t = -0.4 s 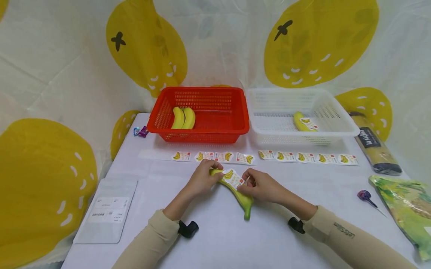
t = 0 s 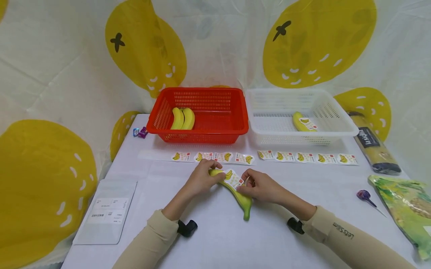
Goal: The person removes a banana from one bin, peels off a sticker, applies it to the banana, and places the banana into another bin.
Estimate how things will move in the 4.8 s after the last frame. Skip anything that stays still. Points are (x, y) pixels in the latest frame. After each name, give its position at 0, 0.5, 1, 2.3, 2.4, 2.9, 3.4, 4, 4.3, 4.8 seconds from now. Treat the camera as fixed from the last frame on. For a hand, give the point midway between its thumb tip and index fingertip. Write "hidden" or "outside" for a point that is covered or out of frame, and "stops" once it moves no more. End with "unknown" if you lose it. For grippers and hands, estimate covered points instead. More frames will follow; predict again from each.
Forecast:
yellow banana with green tips: (234, 187) (235, 187) (238, 187) (234, 174) (235, 173) (260, 143) (288, 104) (290, 100) (287, 105) (279, 112)
banana label sticker: (232, 179) (232, 178) (231, 179) (227, 168) (228, 167) (251, 139) (279, 101) (282, 99) (280, 103) (275, 109)
left hand: (228, 174) (230, 177) (230, 179) (224, 169) (225, 168) (249, 139) (277, 106) (283, 106) (279, 108) (278, 114)
right hand: (245, 189) (245, 189) (266, 167) (360, 127) stops

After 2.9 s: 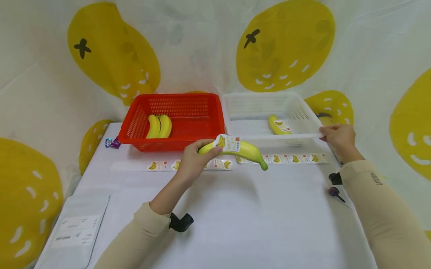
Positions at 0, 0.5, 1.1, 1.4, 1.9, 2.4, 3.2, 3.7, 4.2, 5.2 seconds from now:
yellow banana with green tips: (236, 148) (261, 108) (264, 104) (262, 109) (255, 116) (256, 117) (254, 121) stops
banana label sticker: (228, 143) (254, 105) (257, 103) (256, 107) (252, 112) (254, 113) (254, 120) stops
left hand: (223, 145) (250, 110) (258, 110) (254, 112) (254, 118) (256, 120) (260, 118) (137, 144) (123, 142) (125, 141)

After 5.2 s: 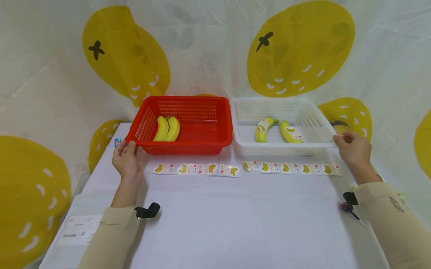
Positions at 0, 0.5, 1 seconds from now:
right hand: (346, 134) (254, 115) (182, 120)

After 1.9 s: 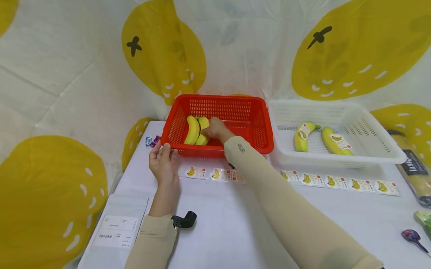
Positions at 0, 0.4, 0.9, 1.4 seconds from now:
yellow banana with green tips: hidden (205, 130) (209, 122) (213, 119)

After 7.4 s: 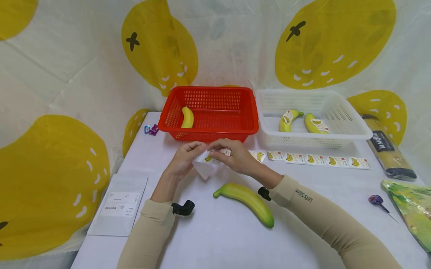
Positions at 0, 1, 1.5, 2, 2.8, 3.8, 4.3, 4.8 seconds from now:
strip of banana stickers: (216, 157) (225, 158) (216, 158) (208, 156) stops
banana label sticker: (211, 157) (220, 152) (251, 158) (255, 165) (253, 168) (252, 176) (249, 190) (249, 190)
left hand: (210, 146) (208, 142) (194, 140) (185, 145) (202, 140) (246, 176) (243, 190) (242, 190)
right hand: (213, 154) (229, 149) (259, 152) (260, 158) (259, 161) (257, 186) (261, 200) (260, 200)

